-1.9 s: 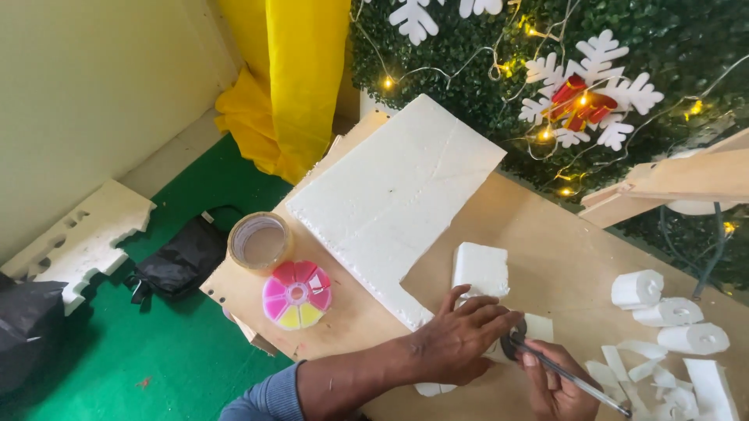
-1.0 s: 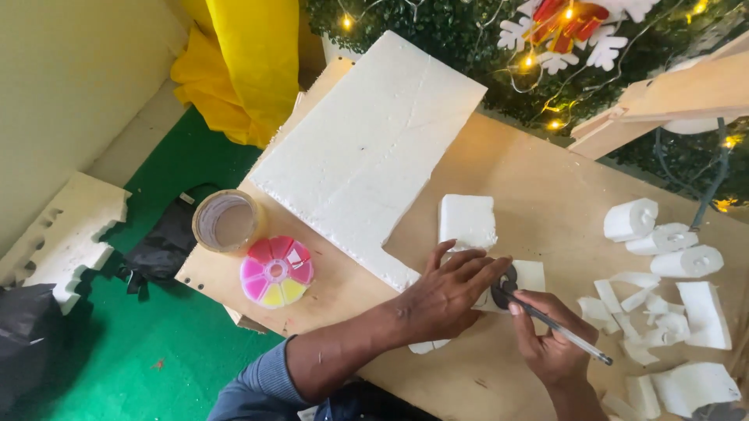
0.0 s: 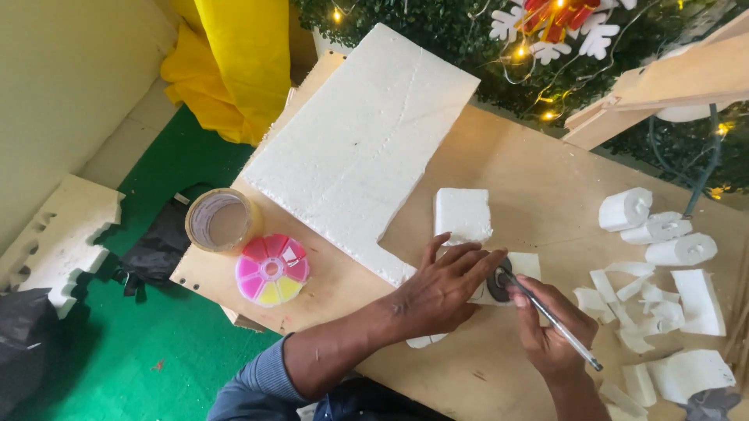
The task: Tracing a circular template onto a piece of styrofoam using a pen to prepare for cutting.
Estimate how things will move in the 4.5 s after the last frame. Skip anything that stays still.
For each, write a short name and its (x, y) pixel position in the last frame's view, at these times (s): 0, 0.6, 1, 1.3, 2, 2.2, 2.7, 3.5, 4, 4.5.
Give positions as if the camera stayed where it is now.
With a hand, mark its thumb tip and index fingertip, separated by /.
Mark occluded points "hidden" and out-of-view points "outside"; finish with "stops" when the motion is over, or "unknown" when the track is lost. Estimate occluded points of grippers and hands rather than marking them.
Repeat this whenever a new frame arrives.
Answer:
ballpoint pen: (552, 319) (536, 317) (539, 319) (543, 320) (540, 316) (542, 318) (547, 322) (558, 324) (563, 322) (586, 318)
left hand: (478, 303)/(502, 254) (476, 303)/(500, 254) (480, 304)/(501, 255) (478, 305)/(502, 256) (479, 306)/(502, 255) (479, 307)/(503, 255) (477, 302)/(502, 256) (474, 305)/(503, 267) (477, 305)/(499, 278) (476, 303)/(498, 280)
right hand: (522, 295)/(520, 280) (505, 294)/(504, 284) (505, 296)/(503, 286) (509, 296)/(509, 286) (509, 293)/(510, 284) (509, 294)/(510, 286) (511, 297)/(510, 290) (522, 306)/(520, 302) (526, 305)/(521, 304) (546, 301)/(539, 297)

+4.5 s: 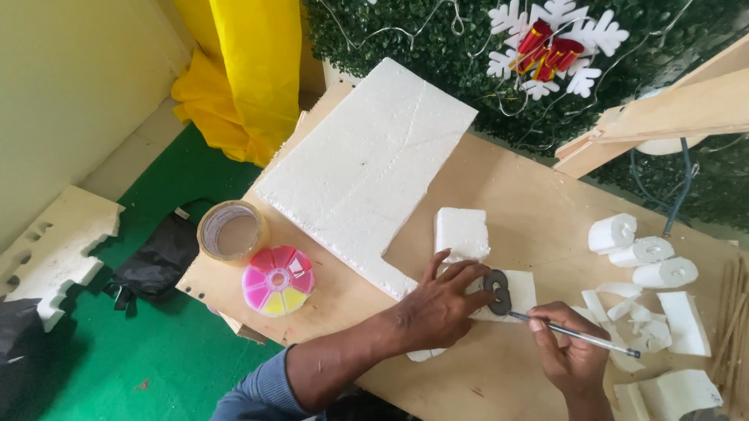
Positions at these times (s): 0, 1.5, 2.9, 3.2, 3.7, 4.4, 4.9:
ballpoint pen: (575, 334) (572, 333) (571, 333) (560, 328) (566, 340) (576, 337) (569, 334)
gray letter G template: (497, 292) (496, 293) (496, 299) (496, 298) (503, 309) stops
small rectangular styrofoam block with pen marks: (503, 295) (503, 295) (501, 305) (502, 305) (514, 318) stops
left hand: (471, 319)/(492, 296) (467, 319)/(491, 297) (465, 325)/(495, 289) (472, 326)/(492, 289) (477, 345)/(507, 301) (487, 342)/(510, 285) (494, 348)/(509, 283)
right hand: (537, 317)/(530, 314) (536, 321)/(532, 320) (543, 310)/(539, 296) (534, 311)/(534, 295) (542, 314)/(537, 305) (536, 324)/(531, 313) (529, 323)/(525, 311)

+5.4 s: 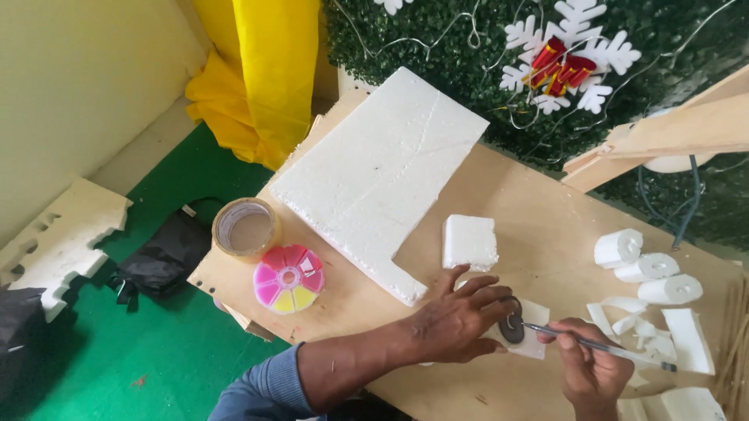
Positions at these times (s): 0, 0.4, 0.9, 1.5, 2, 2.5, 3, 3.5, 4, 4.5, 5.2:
ballpoint pen: (597, 345) (606, 338) (631, 338) (618, 333) (619, 341) (629, 347) (614, 349) (557, 331) (549, 330) (551, 328) (588, 357)
gray letter G template: (511, 320) (512, 322) (515, 335) (523, 335) (531, 333) (522, 327) (530, 326) (528, 323) (523, 324) stops
small rectangular styrofoam block with pen marks: (517, 326) (518, 329) (519, 343) (530, 342) (536, 339) (527, 332) (534, 330) (529, 329) (524, 328) (527, 326) (530, 327)
left hand: (496, 349)/(514, 306) (497, 350)/(515, 308) (495, 358)/(523, 316) (507, 368)/(538, 319) (511, 357)/(539, 311) (499, 346)/(530, 305) (506, 347)/(534, 300) (499, 345)/(529, 297) (499, 345)/(528, 300) (501, 346)/(524, 312) (500, 347)/(516, 322)
right hand: (565, 332)/(554, 327) (573, 328)/(565, 323) (596, 323)/(581, 324) (589, 324)/(577, 318) (587, 327)/(579, 318) (592, 327)/(582, 326) (594, 323)/(581, 316) (531, 349)/(538, 304) (519, 350)/(533, 304) (511, 349)/(533, 301) (564, 336)/(549, 320)

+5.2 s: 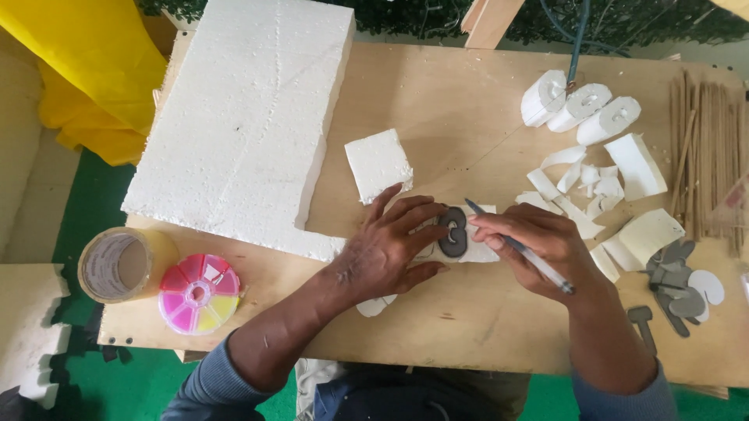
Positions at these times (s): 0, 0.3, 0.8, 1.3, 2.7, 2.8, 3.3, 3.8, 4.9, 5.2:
ballpoint pen: (520, 247) (535, 225) (511, 222) (507, 227) (524, 221) (522, 221) (522, 220) (515, 222) (505, 225) (504, 226)
left hand: (440, 265)/(447, 233) (440, 264)/(445, 234) (438, 265)/(443, 235) (439, 265)/(444, 236) (453, 261)/(446, 231) (451, 261)/(447, 230) (446, 257)/(441, 242) (444, 264)/(437, 247) (441, 261)/(445, 222) (441, 263)/(447, 223)
right hand: (489, 234)/(471, 223) (499, 235)/(483, 235) (493, 231)/(495, 254) (487, 240)/(498, 263) (499, 236)/(498, 251) (499, 237)/(495, 250) (498, 239)/(494, 247) (491, 238)/(492, 253) (480, 241)/(486, 254) (478, 242)/(485, 254)

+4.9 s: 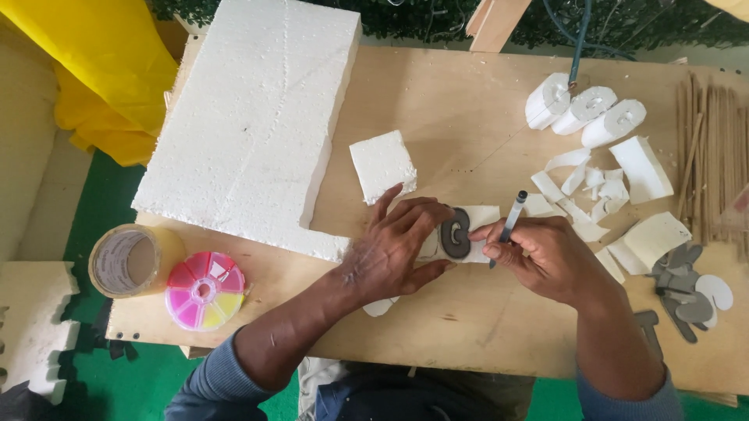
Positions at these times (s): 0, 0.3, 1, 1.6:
ballpoint pen: (508, 227) (507, 228) (546, 214) (513, 215)
left hand: (444, 263)/(448, 223) (444, 264)/(450, 224) (446, 267)/(448, 239) (450, 266)/(449, 232)
right hand: (483, 242)/(489, 256) (481, 243)/(488, 255) (513, 224)/(504, 236) (477, 231)/(474, 234)

